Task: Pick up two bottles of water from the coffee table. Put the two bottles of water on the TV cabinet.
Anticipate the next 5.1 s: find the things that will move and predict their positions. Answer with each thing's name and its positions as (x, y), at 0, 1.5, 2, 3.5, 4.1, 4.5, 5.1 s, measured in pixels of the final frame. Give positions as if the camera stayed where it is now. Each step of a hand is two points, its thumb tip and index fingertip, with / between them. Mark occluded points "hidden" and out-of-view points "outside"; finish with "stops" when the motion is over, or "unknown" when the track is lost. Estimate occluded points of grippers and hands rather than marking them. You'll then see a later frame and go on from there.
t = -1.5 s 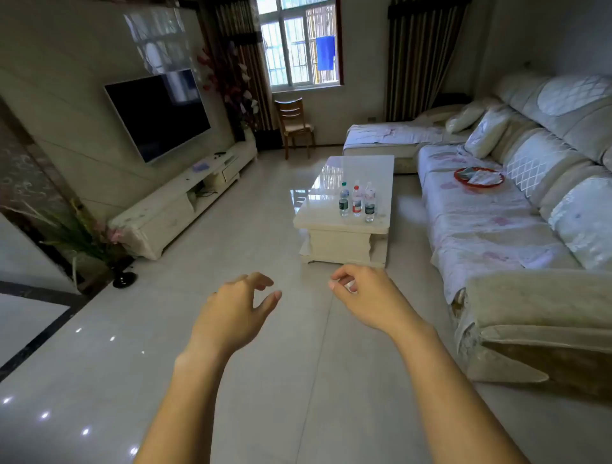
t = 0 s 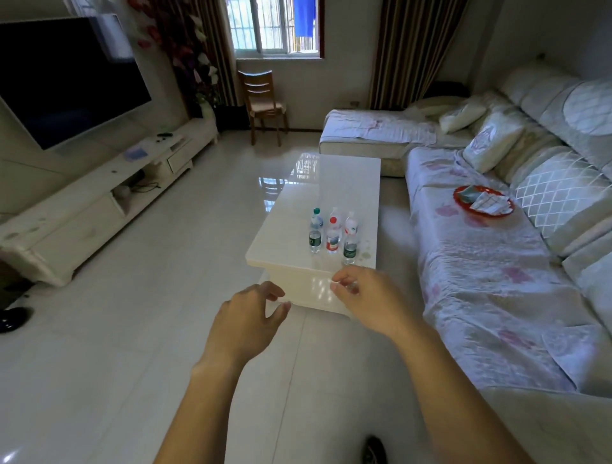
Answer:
red-capped water bottle: (333, 236) (333, 236) (333, 236) (332, 218) (305, 170) (254, 172) (174, 224)
green-label water bottle with white and green cap: (350, 247) (350, 247) (350, 247) (351, 214) (331, 158) (294, 159) (216, 190)
left hand: (289, 300)/(282, 292) (336, 196)/(332, 196) (340, 236)/(335, 234) (344, 218)/(331, 215) (319, 165)/(303, 168) (270, 169)/(251, 166) (190, 216)/(170, 216)
right hand: (332, 285)/(332, 283) (347, 192)/(352, 187) (346, 234)/(353, 228) (341, 222)/(352, 216) (324, 169)/(326, 164) (287, 177)/(291, 164) (211, 210)/(213, 196)

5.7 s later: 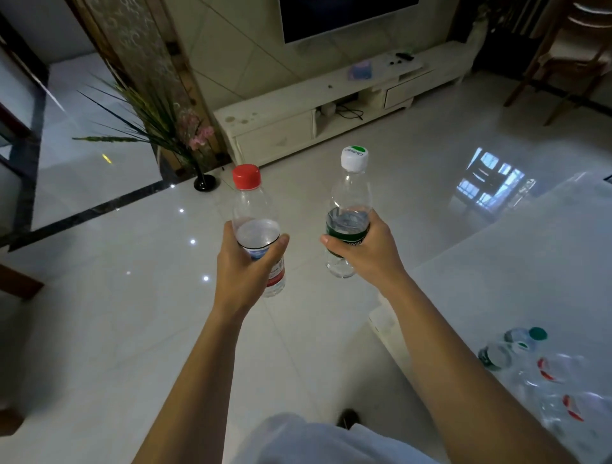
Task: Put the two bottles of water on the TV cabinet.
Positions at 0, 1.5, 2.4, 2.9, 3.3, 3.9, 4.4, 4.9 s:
red-capped water bottle: (258, 232) (323, 64) (388, 17) (432, 11) outside outside outside outside
green-label water bottle with white and green cap: (348, 214) (367, 69) (419, 20) (459, 16) (497, 4) outside outside outside
left hand: (283, 237)/(258, 218) (334, 68)/(323, 61) (396, 20)/(389, 14) (440, 11)/(433, 12) outside outside outside outside
right hand: (322, 239)/(341, 216) (350, 80)/(365, 75) (401, 27)/(416, 26) (443, 23)/(458, 21) (481, 10)/(496, 8) outside outside outside

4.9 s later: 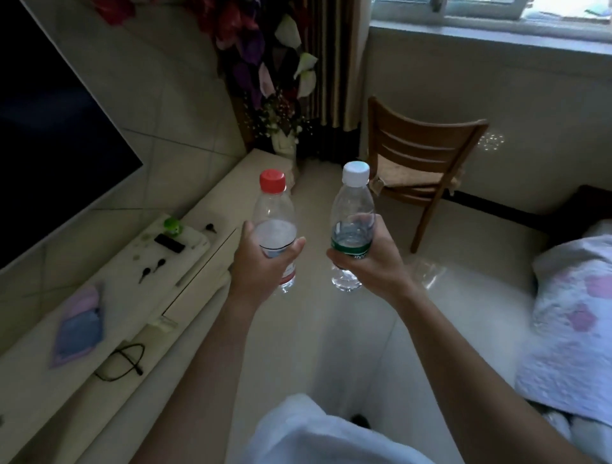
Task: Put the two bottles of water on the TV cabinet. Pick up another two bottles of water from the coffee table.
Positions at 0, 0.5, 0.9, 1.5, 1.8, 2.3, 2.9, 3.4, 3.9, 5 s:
red-capped water bottle: (275, 232) (257, 162) (236, 136) (212, 106) (193, 110) (172, 110) (187, 156) (195, 185) (201, 195) (197, 187)
green-label water bottle with white and green cap: (352, 228) (304, 145) (277, 117) (248, 87) (225, 94) (196, 93) (204, 138) (208, 170) (210, 180) (209, 181)
left hand: (304, 240)/(273, 224) (275, 161)/(251, 155) (254, 131)/(232, 130) (228, 100)/(209, 101) (208, 102)/(190, 105) (184, 101)/(170, 108) (197, 150)/(183, 156) (207, 179)/(195, 187) (208, 192)/(196, 196) (201, 192)/(189, 193)
right hand: (328, 256)/(351, 228) (290, 168)/(305, 151) (267, 135)/(279, 123) (241, 102)/(247, 93) (220, 109)/(224, 100) (192, 107)/(195, 99) (202, 149)/(205, 144) (209, 179)/(208, 172) (212, 188)/(209, 182) (215, 180)/(211, 172)

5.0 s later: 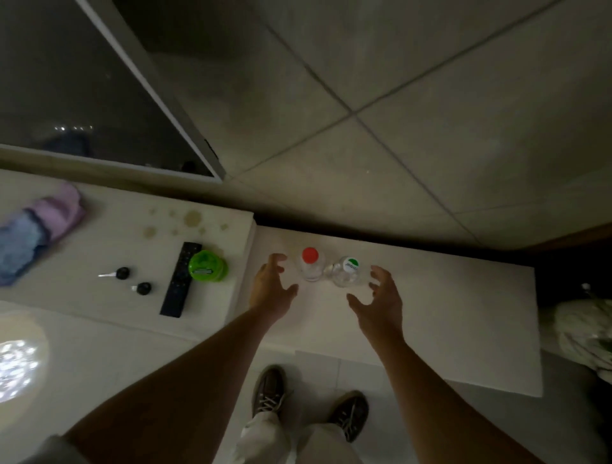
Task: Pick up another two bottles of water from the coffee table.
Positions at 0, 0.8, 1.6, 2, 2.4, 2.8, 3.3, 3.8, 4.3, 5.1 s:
right hand: (349, 298)/(371, 269) outside unknown

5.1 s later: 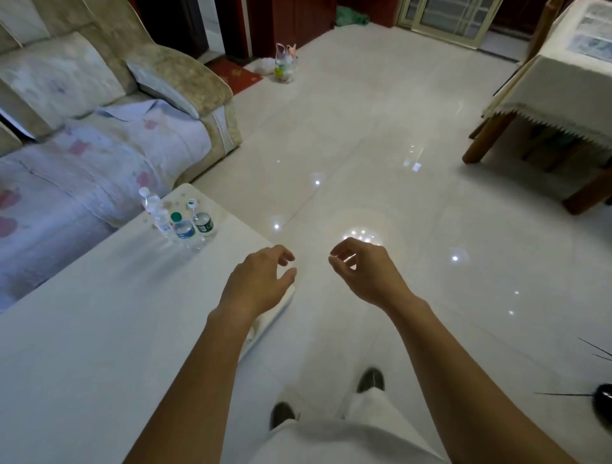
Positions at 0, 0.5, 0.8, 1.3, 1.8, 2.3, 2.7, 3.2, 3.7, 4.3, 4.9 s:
left hand: (295, 267)/(292, 255) (341, 168)/(333, 163) (330, 149)/(323, 148) (289, 90)/(282, 91) (257, 86)/(249, 89) (237, 86)/(229, 93) (188, 106)/(182, 112) (158, 135)/(151, 144) (172, 160)/(167, 173) (186, 189)/(182, 209) (192, 205)/(191, 217)
right hand: (331, 258)/(332, 257) (365, 162)/(364, 162) (350, 144)/(348, 145) (309, 88)/(308, 89) (266, 80)/(264, 83) (236, 76)/(232, 78) (187, 86)/(184, 87) (147, 114)/(141, 117) (145, 145)/(131, 150) (179, 179)/(168, 186) (182, 199)/(176, 202)

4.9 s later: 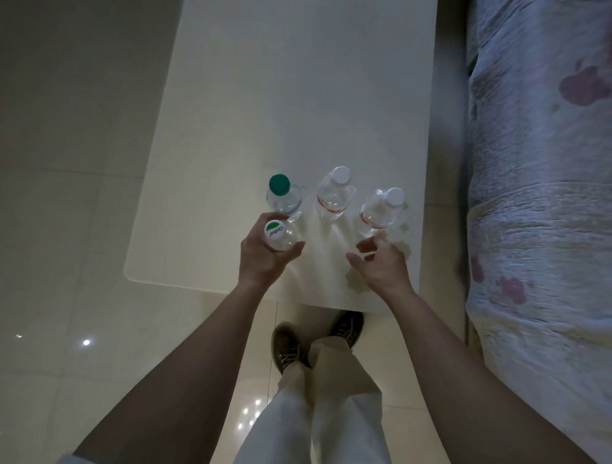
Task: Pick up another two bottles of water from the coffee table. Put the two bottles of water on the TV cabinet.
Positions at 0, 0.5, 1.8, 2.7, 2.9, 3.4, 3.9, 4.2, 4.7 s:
right hand: (347, 254)/(359, 245) (350, 225)/(394, 198) unknown

